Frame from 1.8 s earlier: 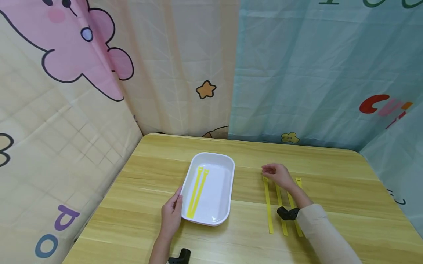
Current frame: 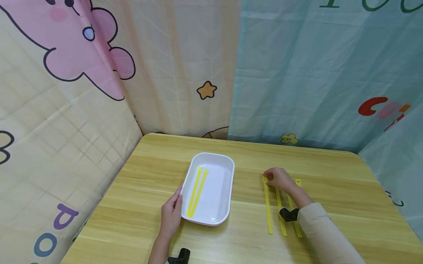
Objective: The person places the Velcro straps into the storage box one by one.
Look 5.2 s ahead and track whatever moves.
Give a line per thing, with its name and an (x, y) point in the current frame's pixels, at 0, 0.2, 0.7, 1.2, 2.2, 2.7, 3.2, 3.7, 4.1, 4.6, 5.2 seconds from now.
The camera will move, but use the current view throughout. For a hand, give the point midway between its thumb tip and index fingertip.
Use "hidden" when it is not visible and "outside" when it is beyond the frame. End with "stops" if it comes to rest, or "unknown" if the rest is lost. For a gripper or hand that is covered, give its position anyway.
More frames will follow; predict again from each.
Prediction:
yellow Velcro strap: (268, 205) (269, 205) (268, 203) (265, 201) (263, 194) (265, 192) (267, 189) (269, 183) (270, 182) (272, 176) (280, 174)
right hand: (264, 180) (264, 180) (264, 178) (263, 179) (263, 169) (265, 166) (266, 164) (270, 161) (272, 161) (273, 161) (276, 162)

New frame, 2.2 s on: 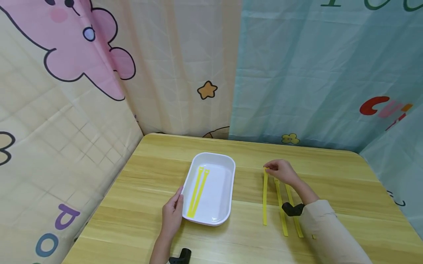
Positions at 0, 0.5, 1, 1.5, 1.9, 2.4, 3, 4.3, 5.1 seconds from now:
yellow Velcro strap: (265, 197) (266, 193) (266, 190) (269, 186) (271, 185) (271, 184) (274, 183) (256, 169) (244, 169)
right hand: (264, 169) (265, 167) (267, 164) (271, 161) (273, 161) (274, 161) (277, 162) (261, 150) (250, 148)

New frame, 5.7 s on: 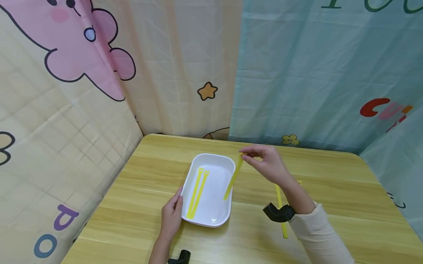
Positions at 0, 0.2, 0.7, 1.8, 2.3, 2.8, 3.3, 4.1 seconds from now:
yellow Velcro strap: (233, 177) (230, 179) (220, 188) (206, 197) stops
right hand: (240, 156) (236, 159) (224, 167) (210, 176) (207, 176) (207, 174) stops

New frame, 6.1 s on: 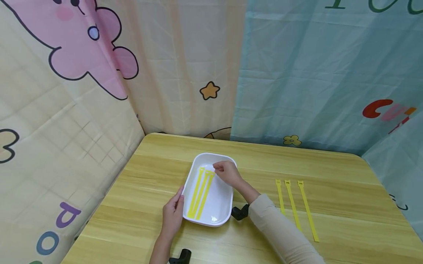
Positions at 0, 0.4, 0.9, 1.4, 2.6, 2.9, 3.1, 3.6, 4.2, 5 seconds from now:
right hand: (212, 169) (212, 169) (221, 166) (232, 167) (261, 172) (269, 173) (271, 175) (275, 179) (277, 183) (277, 183)

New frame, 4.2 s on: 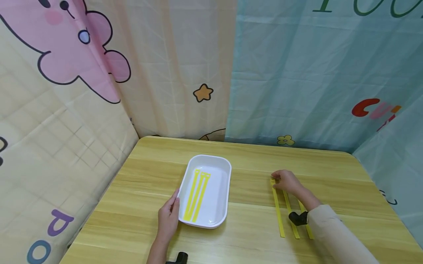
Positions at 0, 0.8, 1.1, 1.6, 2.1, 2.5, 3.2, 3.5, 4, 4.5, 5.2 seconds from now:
yellow Velcro strap: (278, 208) (280, 208) (279, 207) (277, 203) (277, 199) (278, 197) (279, 191) (279, 190) (282, 182) (277, 176) (258, 161)
right hand: (272, 182) (272, 182) (272, 182) (272, 176) (275, 171) (277, 169) (280, 164) (282, 163) (287, 159) (285, 154) (271, 140)

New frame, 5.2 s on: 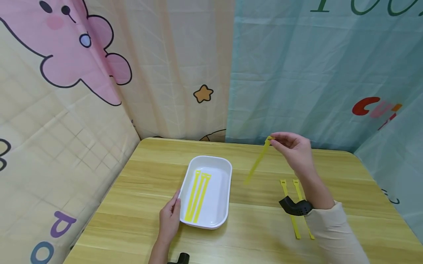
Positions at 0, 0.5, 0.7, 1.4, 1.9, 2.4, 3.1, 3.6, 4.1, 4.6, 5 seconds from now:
yellow Velcro strap: (258, 161) (242, 164) (236, 167) (221, 184) (215, 193) (210, 198) stops
right hand: (270, 139) (253, 142) (247, 146) (230, 161) (224, 171) (218, 176) (215, 174) stops

